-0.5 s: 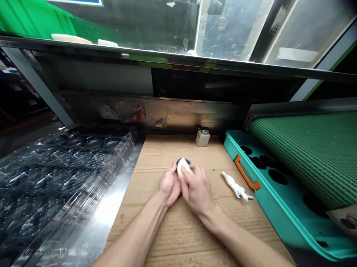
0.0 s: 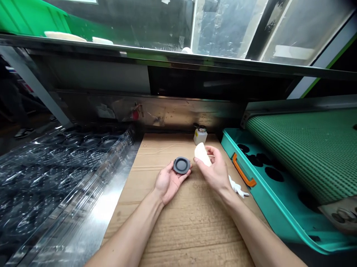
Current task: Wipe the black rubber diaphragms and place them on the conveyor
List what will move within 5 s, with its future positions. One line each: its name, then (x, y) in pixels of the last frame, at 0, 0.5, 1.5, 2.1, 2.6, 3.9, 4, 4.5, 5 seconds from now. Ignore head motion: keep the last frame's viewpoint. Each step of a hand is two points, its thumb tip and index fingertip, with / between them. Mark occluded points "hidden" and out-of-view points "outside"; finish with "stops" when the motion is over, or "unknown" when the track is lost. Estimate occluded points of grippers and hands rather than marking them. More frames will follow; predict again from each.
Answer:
black rubber diaphragm: (181, 165) (183, 167) (177, 172) (175, 167) (175, 168) (178, 170) (178, 170) (185, 176) (174, 171)
white half-round sponge: (202, 154) (188, 156) (181, 167) (197, 163) (197, 164) (199, 158) (194, 161) (191, 163) (194, 167)
left hand: (176, 161)/(183, 159) (179, 162)/(187, 159) (179, 161)/(187, 160) (171, 161)/(181, 155) (170, 161)/(183, 160) (174, 160)/(188, 167) (173, 161)/(186, 166) (180, 160)/(189, 173) (171, 163)/(184, 167)
right hand: (197, 159)/(204, 148) (183, 167)/(185, 160) (182, 168)/(189, 162) (198, 161)/(201, 157) (198, 161)/(200, 159) (201, 157)/(199, 152) (195, 161)/(193, 156) (194, 161)/(193, 157) (196, 165)/(196, 161)

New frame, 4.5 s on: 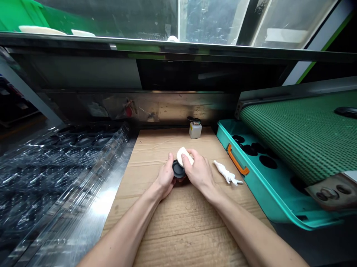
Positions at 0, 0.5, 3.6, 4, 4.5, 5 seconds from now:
black rubber diaphragm: (178, 169) (168, 165) hidden hidden (145, 208) (145, 208)
black rubber diaphragm: (347, 112) hidden (294, 109) (175, 164) (163, 164) (161, 170)
white half-round sponge: (184, 156) (189, 160) (192, 155) (186, 152) (172, 159) (168, 167)
left hand: (173, 154)/(183, 166) (164, 157)/(177, 160) (304, 106)/(291, 100) (177, 158)/(178, 156) (163, 157)/(172, 155) (164, 157)/(174, 159)
right hand: (186, 154)/(186, 151) (190, 158)/(190, 155) (190, 162)/(189, 157) (186, 156)/(187, 143) (171, 169)/(167, 155) (170, 167)/(166, 158)

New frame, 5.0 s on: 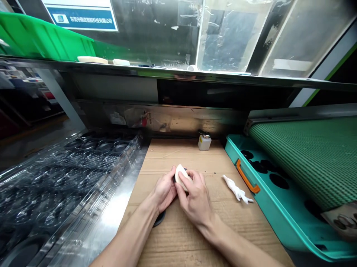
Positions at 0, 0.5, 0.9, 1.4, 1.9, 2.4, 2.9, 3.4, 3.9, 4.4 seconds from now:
black rubber diaphragm: (176, 178) (180, 172) (180, 173) (179, 177) (173, 170) (173, 170) (182, 177) (177, 172) (178, 176) (178, 177)
white half-round sponge: (181, 176) (189, 164) (186, 176) (184, 177) (201, 168) (197, 173) (183, 178) (201, 178) stops
twisted white cloth: (237, 191) (237, 191) (237, 191) (237, 191) (237, 191) (237, 191) (237, 191) (224, 157) (213, 128) (210, 131)
left hand: (179, 166)/(187, 168) (176, 165)/(184, 165) (179, 165)/(186, 165) (180, 166)/(186, 167) (168, 161)/(179, 159) (165, 161)/(176, 165) (177, 164)/(188, 166) (174, 163)/(183, 162) (178, 163)/(184, 166) (178, 163)/(184, 167)
right hand: (185, 176)/(181, 166) (185, 177)/(183, 167) (183, 179)/(185, 166) (186, 175)/(187, 166) (199, 167)/(201, 161) (195, 173)/(197, 166) (184, 177)/(183, 171) (222, 171)/(225, 169) (212, 127)/(210, 129) (209, 133)/(209, 133)

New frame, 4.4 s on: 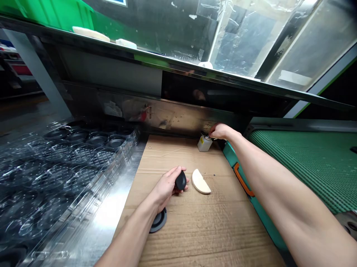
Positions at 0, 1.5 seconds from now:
black rubber diaphragm: (180, 181) (191, 191)
twisted white cloth: (212, 134) (197, 184)
left hand: (181, 166)/(186, 170) (192, 174)/(197, 192)
right hand: (210, 136)/(210, 137) (194, 181)/(195, 185)

